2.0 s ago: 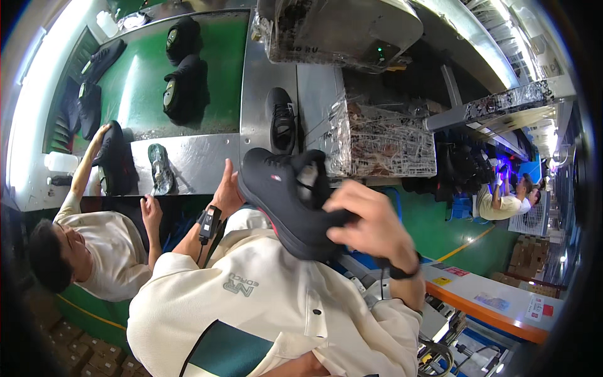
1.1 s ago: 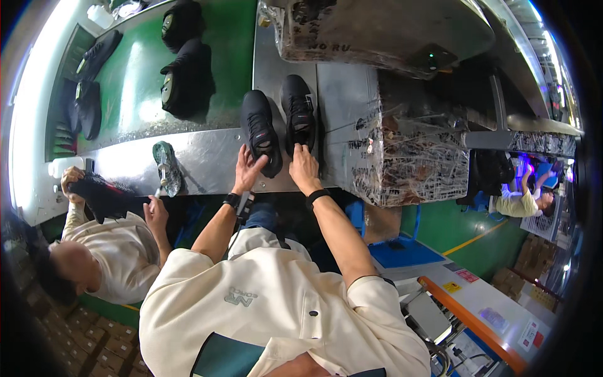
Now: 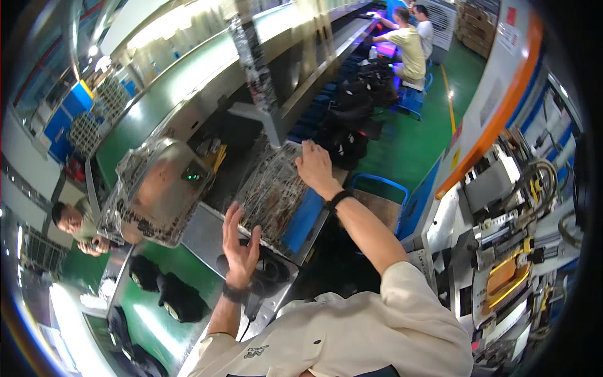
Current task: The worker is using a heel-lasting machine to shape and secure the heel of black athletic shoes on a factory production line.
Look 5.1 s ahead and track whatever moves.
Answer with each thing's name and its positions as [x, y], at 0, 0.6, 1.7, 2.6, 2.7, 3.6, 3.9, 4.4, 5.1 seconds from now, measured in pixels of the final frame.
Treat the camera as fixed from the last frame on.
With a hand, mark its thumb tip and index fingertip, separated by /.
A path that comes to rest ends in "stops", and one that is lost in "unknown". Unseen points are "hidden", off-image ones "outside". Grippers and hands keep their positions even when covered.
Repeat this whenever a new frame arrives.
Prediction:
left hand: [256, 229]/[240, 210] [273, 201]/[264, 188] [263, 195]/[259, 185] [266, 200]/[262, 190] [267, 200]/[263, 189] [271, 204]/[267, 190] [269, 202]/[267, 189] [264, 200]/[260, 192] [271, 200]/[266, 190]

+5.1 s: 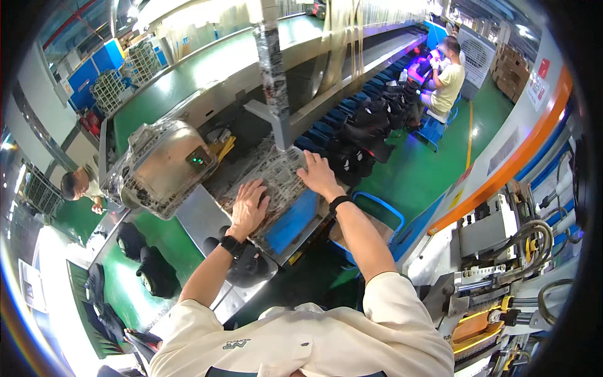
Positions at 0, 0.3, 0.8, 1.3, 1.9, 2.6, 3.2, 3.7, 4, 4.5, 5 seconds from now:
black and red shoe on green last: hidden hidden hidden [316, 8] [323, 17] [214, 51] [189, 91] [216, 152] [391, 294] [466, 374] [478, 334]
left hand: [266, 199]/[264, 189] [271, 200]/[268, 189] [272, 206]/[268, 191] [288, 78]/[237, 58] [272, 78]/[235, 81] [209, 64]/[217, 66] [181, 87]/[182, 101] [186, 224]/[192, 165] [310, 337]/[340, 256] outside/[433, 362] [393, 282]/[393, 281]
right hand: [299, 172]/[308, 151] [303, 169]/[311, 149] [303, 171]/[313, 151] [291, 26]/[302, 25] [290, 21]/[305, 10] [238, 47]/[230, 42] [246, 35]/[226, 48] [260, 182]/[286, 117] [390, 310]/[421, 276] outside [496, 326]/[500, 335]

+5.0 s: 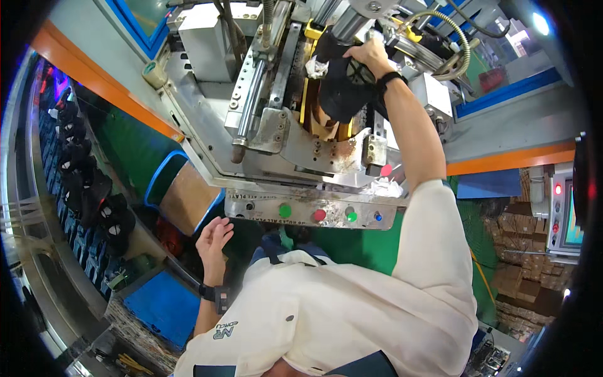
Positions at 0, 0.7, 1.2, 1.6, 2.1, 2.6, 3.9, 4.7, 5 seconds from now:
black and red shoe on green last: [343, 80] [332, 88] [342, 89] [331, 88] [330, 88] [352, 88] stops
left hand: [220, 226]/[223, 218] [219, 249]/[220, 245] [237, 233]/[235, 227] [254, 218]/[253, 211] [253, 223]/[252, 215] [252, 236]/[251, 228] [314, 253]/[311, 240] [368, 226]/[366, 213] [435, 188]/[434, 178]
right hand: [345, 54]/[364, 47] [329, 61]/[343, 53] [340, 61]/[352, 56] [324, 94]/[348, 76] [320, 108]/[350, 81] [317, 184]/[313, 178] [369, 278]/[361, 279] [360, 253]/[358, 252] [396, 220]/[395, 216]

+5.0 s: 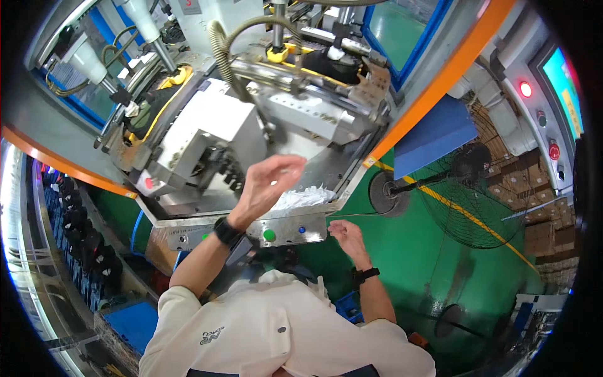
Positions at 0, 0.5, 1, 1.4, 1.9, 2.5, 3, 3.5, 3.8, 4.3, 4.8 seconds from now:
black and red shoe on green last: [332, 64] [291, 95] [229, 112] [199, 102] [162, 132] outside outside outside outside hidden hidden
left hand: [298, 173]/[301, 161] [304, 114]/[284, 111] [235, 132]/[215, 117] [214, 93]/[209, 93] [197, 163]/[174, 130] outside outside outside outside outside/[127, 369] [131, 287]/[132, 253]
right hand: [331, 228]/[331, 224] [336, 256]/[334, 250] [306, 194]/[302, 189] [226, 106]/[222, 126] [224, 150]/[224, 136] [202, 357]/[188, 357] unknown

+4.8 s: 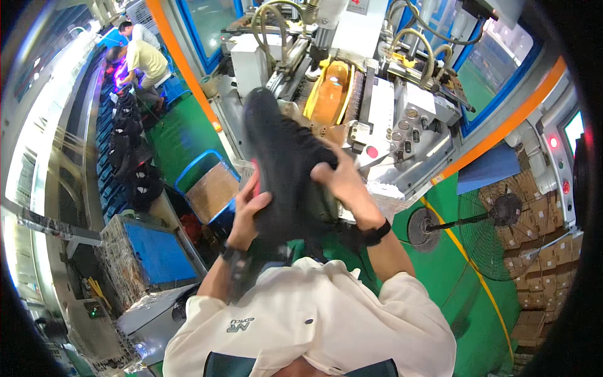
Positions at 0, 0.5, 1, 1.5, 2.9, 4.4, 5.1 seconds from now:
black and red shoe on green last: [285, 170] [359, 97] [345, 92] [331, 104] [340, 90] [340, 90] hidden
black and red shoe on green last: [431, 73] [431, 73] [431, 73] [431, 73] [431, 73] [431, 73] [364, 113]
left hand: [267, 196]/[269, 168] [344, 103]/[345, 100] [261, 137]/[269, 132] [247, 169]/[253, 167] [325, 182]/[329, 173] [436, 136]/[433, 133] [384, 130]/[367, 123]
right hand: [309, 167]/[319, 139] [375, 94]/[379, 89] [343, 66]/[357, 65] [328, 89]/[342, 85] [352, 289]/[347, 289] [405, 231]/[403, 227] [412, 215]/[409, 210]

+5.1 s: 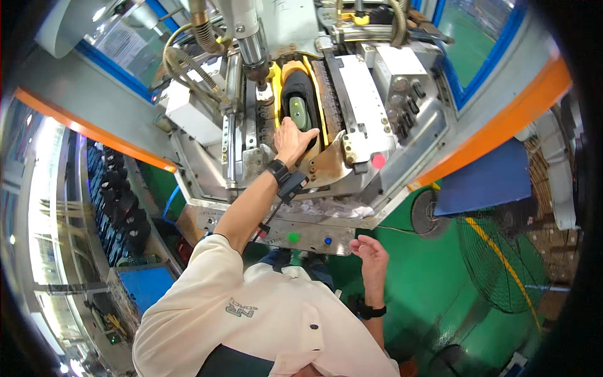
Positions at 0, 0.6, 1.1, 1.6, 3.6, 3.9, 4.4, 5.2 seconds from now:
black and red shoe on green last: [299, 106] [247, 102] [215, 130] [132, 321] outside hidden hidden hidden
black and red shoe on green last: hidden hidden hidden [88, 374] hidden [66, 321] [227, 158] [265, 100]
left hand: [314, 129]/[293, 124] [257, 83]/[247, 85] [228, 122]/[219, 110] [190, 332]/[158, 314] [126, 372]/[118, 361] [119, 321]/[103, 319] [179, 200]/[198, 183] [232, 136]/[231, 113]
right hand: [361, 244]/[359, 236] [276, 107]/[274, 116] [263, 132]/[264, 124] [210, 294]/[195, 281] [73, 353]/[64, 342] [90, 345]/[54, 287] [220, 158]/[236, 147] [243, 74]/[267, 63]

